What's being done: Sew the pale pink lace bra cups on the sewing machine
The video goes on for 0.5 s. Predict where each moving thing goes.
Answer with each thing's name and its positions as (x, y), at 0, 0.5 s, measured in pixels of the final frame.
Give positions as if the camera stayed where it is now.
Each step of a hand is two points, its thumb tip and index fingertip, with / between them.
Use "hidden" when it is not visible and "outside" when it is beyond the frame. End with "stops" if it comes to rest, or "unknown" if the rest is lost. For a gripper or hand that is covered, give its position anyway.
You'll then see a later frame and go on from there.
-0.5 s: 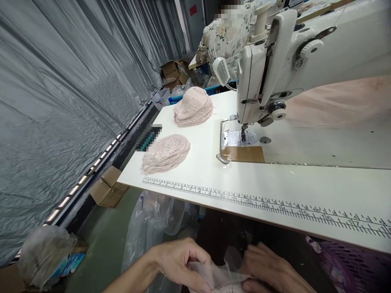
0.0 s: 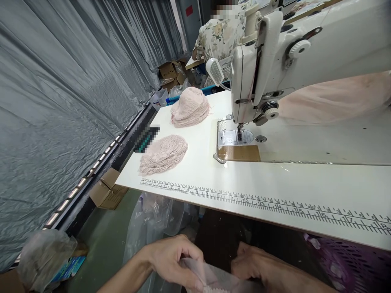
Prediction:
left hand: outside/(202, 289) (216, 289)/(212, 280)
right hand: outside outside/(239, 285)

